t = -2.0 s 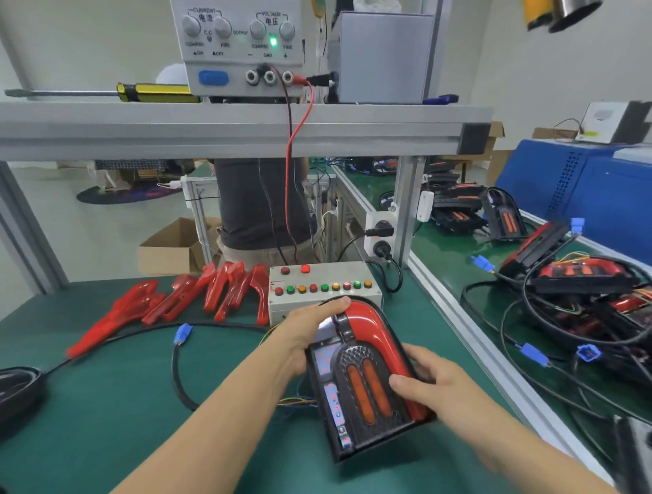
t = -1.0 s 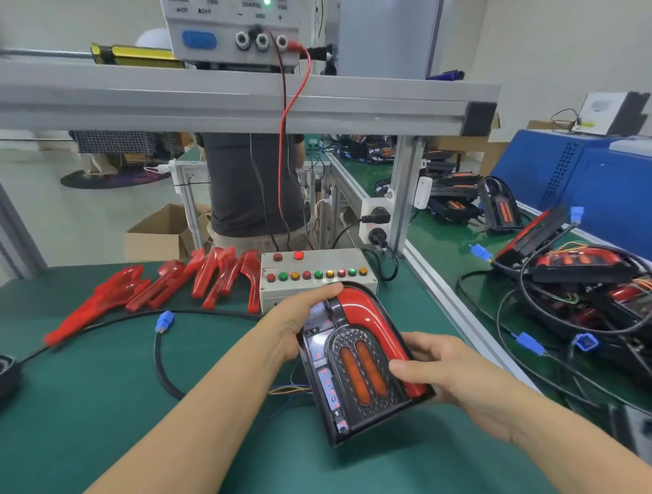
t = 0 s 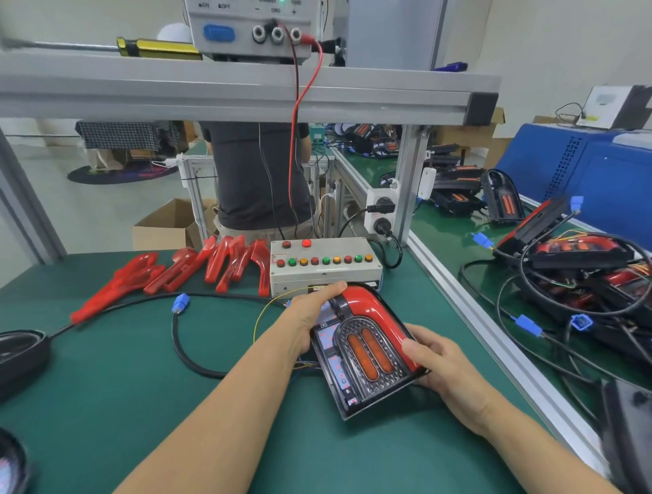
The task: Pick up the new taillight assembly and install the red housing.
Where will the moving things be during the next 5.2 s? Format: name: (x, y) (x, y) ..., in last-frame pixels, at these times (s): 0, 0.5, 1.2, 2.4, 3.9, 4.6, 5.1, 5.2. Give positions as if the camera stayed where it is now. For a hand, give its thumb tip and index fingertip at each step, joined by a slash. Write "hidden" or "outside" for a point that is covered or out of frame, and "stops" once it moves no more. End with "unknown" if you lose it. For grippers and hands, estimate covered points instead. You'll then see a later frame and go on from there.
black and red taillight assembly: (367, 349) (369, 344) (371, 329) (387, 335) (398, 335) (396, 332) (397, 291) (397, 291)
curved red housing piece: (217, 260) (217, 260) (217, 260) (217, 260) (224, 252) (236, 261) (351, 279) (363, 287)
left hand: (351, 285)/(347, 300) (353, 284)/(352, 299) (355, 267)/(353, 282) (347, 265)/(344, 266) (223, 269)/(211, 268) (245, 264)/(233, 262) (379, 314)/(375, 311) (391, 318)/(391, 316)
right hand: (398, 344)/(381, 327) (385, 339)/(377, 333) (390, 315)/(378, 318) (409, 330)/(395, 334) (414, 331)/(406, 343) (413, 324)/(405, 335) (350, 326)/(347, 294) (355, 331)/(358, 282)

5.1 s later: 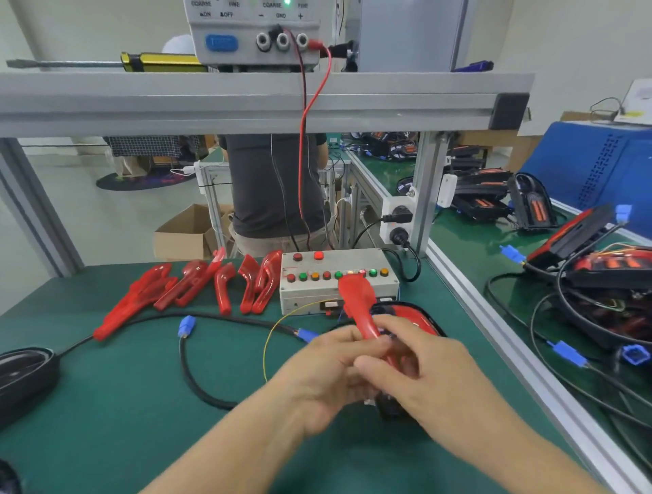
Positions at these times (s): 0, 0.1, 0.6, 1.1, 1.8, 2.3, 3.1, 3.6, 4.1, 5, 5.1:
black and red taillight assembly: (413, 321) (413, 321) (414, 362) (410, 369) (423, 336) (427, 336) (426, 339) (424, 338) (418, 340) (435, 345) (432, 347)
curved red housing piece: (363, 311) (377, 319) (459, 307) (430, 333) (389, 331) (391, 337) (391, 336) (393, 334) (390, 342) (401, 346) (399, 347)
left hand: (395, 349)/(391, 344) (409, 354)/(409, 349) (373, 310)/(362, 324) (376, 302)/(391, 311) (367, 293)/(387, 298) (387, 295)/(391, 295) (363, 294)/(390, 304) (373, 291)/(394, 300) (379, 291)/(378, 284) (388, 295)/(393, 298) (386, 301)/(389, 302)
right hand: (362, 364)/(359, 324) (368, 367)/(372, 309) (479, 333)/(450, 327) (450, 365)/(437, 346) (416, 406)/(428, 364) (409, 405)/(421, 361) (419, 382)/(428, 360) (426, 398)/(433, 361) (489, 368)/(471, 369) (431, 418)/(424, 372) (432, 422)/(423, 374)

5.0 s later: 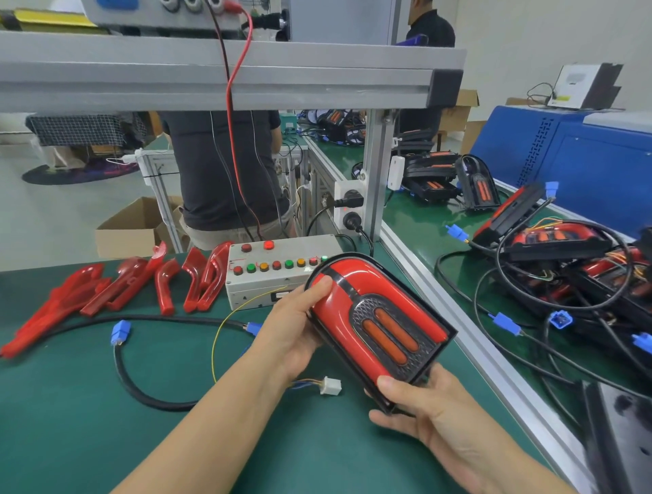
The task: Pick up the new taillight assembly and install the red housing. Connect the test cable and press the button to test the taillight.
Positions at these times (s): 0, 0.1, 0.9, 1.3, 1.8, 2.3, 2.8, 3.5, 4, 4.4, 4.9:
black and red taillight assembly: (380, 328) (378, 330) (385, 327) (396, 317) (391, 314) (386, 332) (502, 264) (409, 317) (398, 305) (369, 309) (369, 309)
curved red housing piece: (344, 333) (342, 334) (348, 329) (360, 324) (354, 323) (349, 333) (512, 281) (375, 314) (369, 299) (349, 290) (349, 290)
left hand: (334, 282)/(341, 284) (333, 288)/(337, 288) (338, 279)/(342, 287) (363, 289)/(359, 271) (356, 295)/(354, 268) (371, 259)/(381, 265) (317, 272)/(319, 268) (205, 333)/(195, 325) (226, 273)/(221, 261) (327, 286)/(325, 261) (366, 381)/(363, 369)
right hand: (375, 402)/(372, 356) (375, 406)/(371, 357) (365, 389)/(376, 355) (385, 391)/(384, 349) (389, 367)/(389, 333) (412, 316)/(382, 311) (586, 256)/(485, 216) (428, 280)/(416, 292) (410, 276)/(422, 285) (293, 300)/(282, 268) (374, 238)/(368, 215)

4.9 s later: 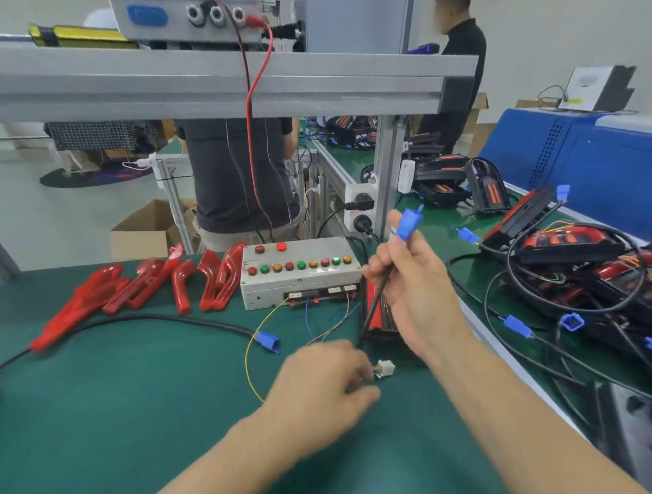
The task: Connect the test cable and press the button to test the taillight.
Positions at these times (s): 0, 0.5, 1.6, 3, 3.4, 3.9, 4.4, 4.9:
black and red taillight assembly: (379, 311) (379, 311) (379, 311) (411, 294) (393, 304) (391, 304) (394, 306) (397, 306)
curved red housing piece: (372, 304) (372, 304) (372, 304) (379, 285) (361, 296) (365, 296) (368, 298) (374, 298)
multicolored test cable with white connector: (375, 370) (324, 346) (273, 318) (248, 322) (244, 330) stops
left hand: (380, 379)/(376, 368) (309, 335)/(320, 338) (281, 292)/(289, 301) (242, 311)/(255, 304) (238, 290)/(249, 255) (234, 285)/(251, 260) (300, 279)/(303, 246) (349, 284)/(327, 252)
right hand: (387, 240)/(381, 218) (396, 229)/(383, 237) (311, 299)/(304, 286) (427, 302)/(422, 288) (427, 298)/(400, 293) (437, 296)/(401, 291) (439, 301)/(403, 297) (441, 301)/(404, 298)

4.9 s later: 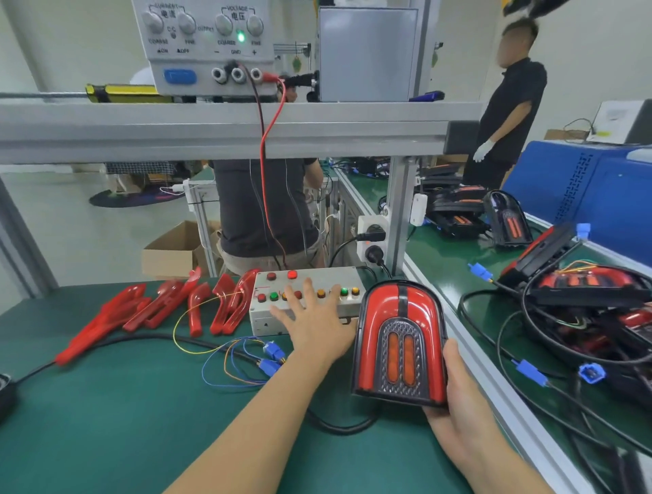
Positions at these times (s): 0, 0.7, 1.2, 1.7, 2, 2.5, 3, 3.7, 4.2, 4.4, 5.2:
black and red taillight assembly: (400, 343) (405, 341) (405, 342) (406, 343) (406, 342) (404, 342) (406, 340) (426, 365) stops
curved red housing piece: (370, 336) (376, 332) (377, 334) (380, 335) (379, 334) (376, 335) (381, 332) (391, 357) (356, 350) (356, 350) (389, 351)
multicolored test cable with white connector: (234, 360) (234, 360) (234, 360) (234, 360) (234, 360) (234, 360) (234, 360) (234, 360) (239, 373) (238, 363) (248, 350)
left hand: (356, 316)/(336, 282) (334, 325)/(341, 283) (341, 327)/(342, 285) (354, 318)/(343, 285) (340, 325)/(342, 286) (339, 323)/(342, 285) (337, 316)/(345, 281) (295, 310)/(314, 283) (268, 342)/(290, 338) (276, 331)/(294, 325) (385, 383)/(372, 348)
right hand: (447, 340)/(410, 334) (448, 339)/(414, 331) (450, 341)/(415, 332) (445, 337)/(412, 335) (444, 340)/(413, 333) (445, 341)/(414, 335) (447, 338)/(415, 334) (456, 348)/(440, 353) (343, 347)/(343, 332) (280, 354)/(294, 336) (467, 335)/(479, 365)

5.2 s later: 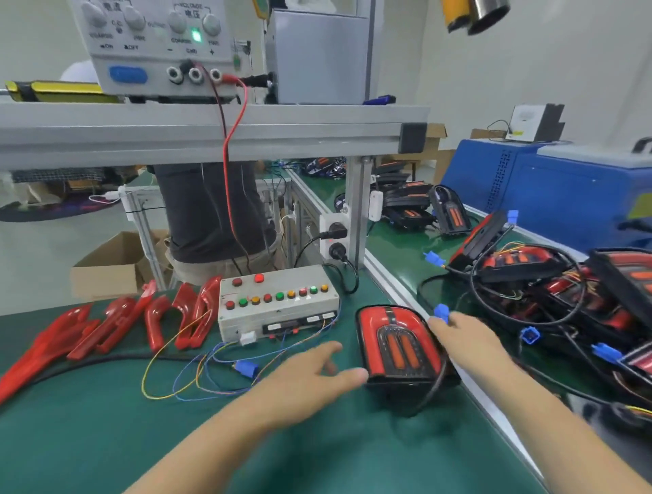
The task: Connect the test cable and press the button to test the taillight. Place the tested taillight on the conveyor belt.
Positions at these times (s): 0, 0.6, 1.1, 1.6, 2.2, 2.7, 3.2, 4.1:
black and red taillight assembly: (400, 346) (411, 330) (642, 226) outside outside hidden hidden hidden
curved red housing piece: (370, 339) (395, 320) (595, 215) outside outside hidden hidden hidden
left hand: (367, 370)/(350, 340) (391, 394)/(385, 345) (366, 397)/(362, 354) (367, 398)/(363, 359) (369, 405)/(371, 367) (235, 347)/(262, 333) outside outside
right hand: (432, 317)/(444, 342) (428, 331)/(414, 329) outside outside (575, 297)/(575, 268) outside/(332, 428) (297, 402)/(323, 421) (299, 409)/(320, 432)

